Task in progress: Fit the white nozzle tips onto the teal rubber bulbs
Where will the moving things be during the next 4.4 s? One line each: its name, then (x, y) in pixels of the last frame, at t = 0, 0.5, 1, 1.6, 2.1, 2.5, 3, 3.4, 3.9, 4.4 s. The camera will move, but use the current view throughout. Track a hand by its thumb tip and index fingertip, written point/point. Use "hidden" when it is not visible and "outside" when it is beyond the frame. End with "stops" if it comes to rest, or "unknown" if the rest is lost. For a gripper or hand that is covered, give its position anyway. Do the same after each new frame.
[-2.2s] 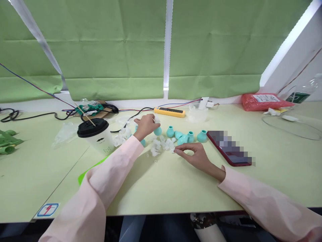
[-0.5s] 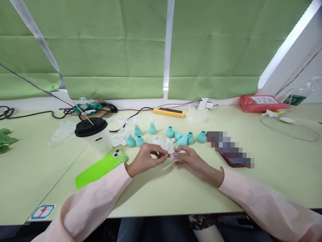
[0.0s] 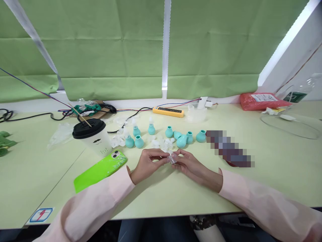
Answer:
teal rubber bulb: (182, 141) (182, 141) (182, 141) (182, 141) (182, 141) (181, 140) (179, 145) (176, 151) (173, 157) (174, 158)
clear plastic nozzle connector: (173, 159) (172, 160) (174, 158) (172, 158) (172, 157) (167, 156) (161, 154) (161, 157) (159, 158) (160, 160)
left hand: (171, 160)/(172, 157) (171, 160)/(173, 158) (169, 165)/(176, 157) (171, 155)/(172, 156) (170, 153)/(173, 157) (168, 153)/(170, 161) (164, 156)/(166, 156) (165, 159)/(165, 157) (163, 162)/(163, 159) (166, 165)/(166, 158)
right hand: (173, 157)/(176, 157) (173, 157)/(176, 158) (175, 153)/(177, 156) (175, 156)/(178, 158) (175, 154)/(171, 146) (190, 145)/(177, 142) (183, 147)/(179, 137) (179, 160)/(178, 147) (177, 167)/(170, 151) (175, 165)/(168, 151)

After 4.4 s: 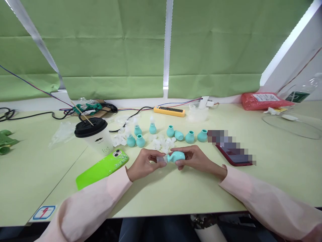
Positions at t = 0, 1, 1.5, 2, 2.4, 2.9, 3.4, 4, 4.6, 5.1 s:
teal rubber bulb: (177, 157) (177, 159) (179, 157) (179, 159) (178, 161) (179, 158) (180, 161) (154, 161) (153, 159) (154, 159)
clear plastic nozzle connector: (162, 159) (163, 159) (163, 159) (164, 159) (165, 159) (166, 159) (166, 162) (155, 144) (161, 147) (163, 154)
left hand: (168, 164)/(168, 157) (163, 165)/(172, 163) (167, 164)/(168, 154) (166, 163)/(169, 158) (163, 165)/(170, 160) (164, 164)/(173, 152) (169, 166)/(171, 159) (156, 142)/(162, 145) (162, 152)/(162, 151) (166, 158)/(165, 155)
right hand: (177, 164)/(169, 150) (176, 151)/(173, 163) (175, 160)/(172, 156) (172, 159)/(172, 161) (173, 153)/(177, 168) (173, 160)/(171, 157) (175, 168)/(169, 158) (184, 142)/(187, 127) (168, 158)/(165, 150) (173, 147)/(172, 144)

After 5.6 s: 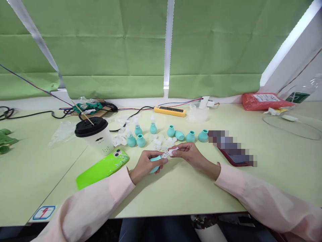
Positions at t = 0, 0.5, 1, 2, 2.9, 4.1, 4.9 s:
teal rubber bulb: (155, 163) (157, 160) (157, 161) (158, 163) (154, 157) hidden (137, 149)
clear plastic nozzle connector: (165, 155) (166, 156) (166, 158) (167, 158) (155, 144) hidden (135, 143)
white nozzle tip: (172, 152) (172, 152) (172, 154) (173, 156) (155, 136) hidden (134, 138)
left hand: (168, 160)/(169, 157) (168, 161)/(168, 155) (166, 162)/(168, 154) (167, 163)/(168, 158) (155, 146)/(157, 149) (147, 145)/(150, 143) (153, 158)/(151, 154)
right hand: (173, 153)/(171, 149) (172, 153)/(173, 152) (172, 153)/(173, 155) (171, 155)/(168, 157) (174, 151)/(170, 146) (171, 151)/(166, 146) (172, 149)/(171, 144)

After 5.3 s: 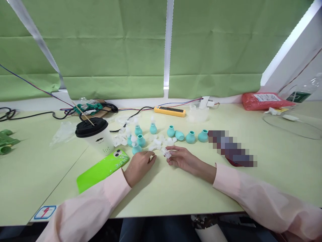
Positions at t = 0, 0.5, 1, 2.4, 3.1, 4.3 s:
teal rubber bulb: (191, 137) (191, 137) (191, 137) (191, 137) (192, 138) (179, 166)
clear plastic nozzle connector: (167, 154) (165, 156) (164, 157) (163, 158) (161, 159) (162, 163)
left hand: (155, 156)/(154, 158) (162, 157)/(163, 156) (161, 156)/(164, 156) (164, 160)/(165, 153) (164, 163)/(164, 154) (164, 170)/(168, 158)
right hand: (170, 153)/(167, 149) (169, 154)/(164, 152) (168, 154)/(163, 155) (167, 156)/(162, 159) (190, 137)/(193, 137) (171, 170)/(171, 161)

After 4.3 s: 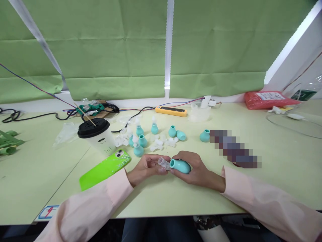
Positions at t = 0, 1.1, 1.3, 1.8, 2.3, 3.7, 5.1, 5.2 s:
teal rubber bulb: (181, 166) (184, 166) (183, 167) (182, 167) (182, 168) (183, 160) (186, 152) (189, 146)
clear plastic nozzle connector: (164, 163) (167, 160) (167, 161) (165, 162) (165, 163) (171, 159) (177, 153) (180, 142)
left hand: (166, 170)/(170, 159) (164, 165)/(167, 153) (165, 167)/(166, 153) (165, 167)/(166, 155) (165, 166)/(165, 158) (169, 166)/(170, 156) (169, 159)/(172, 145) (164, 152)/(167, 141)
right hand: (173, 170)/(173, 161) (174, 168)/(173, 163) (175, 168)/(173, 162) (173, 169)/(172, 163) (173, 170)/(172, 165) (182, 163)/(181, 163) (179, 158)/(177, 157) (180, 149)/(181, 150)

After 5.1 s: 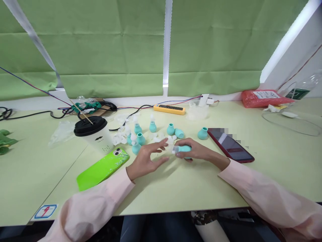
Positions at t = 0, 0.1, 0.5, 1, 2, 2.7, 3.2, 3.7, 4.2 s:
teal rubber bulb: (184, 149) (187, 143) (188, 142) (192, 141) (185, 154) (184, 158) (186, 147) (188, 119) (178, 123)
clear plastic nozzle connector: (175, 151) (179, 140) (182, 139) (185, 137) (176, 150) (175, 154) (178, 144) (189, 111) (179, 116)
white nozzle tip: hidden hidden hidden hidden (170, 144) (169, 152) (173, 140) (190, 106) (179, 111)
left hand: (167, 157)/(170, 142) (162, 150)/(165, 139) (162, 148)/(168, 140) (176, 142)/(173, 140) (168, 146)/(169, 142) (170, 151)/(171, 149) (163, 138)/(167, 136) (160, 159)/(153, 159) (154, 155)/(156, 158)
right hand: (177, 156)/(176, 155) (178, 146)/(179, 147) (180, 143)/(180, 144) (184, 141)/(184, 143) (177, 155)/(173, 151) (178, 157)/(173, 150) (179, 149)/(176, 146) (187, 119)/(188, 115) (179, 119)/(181, 113)

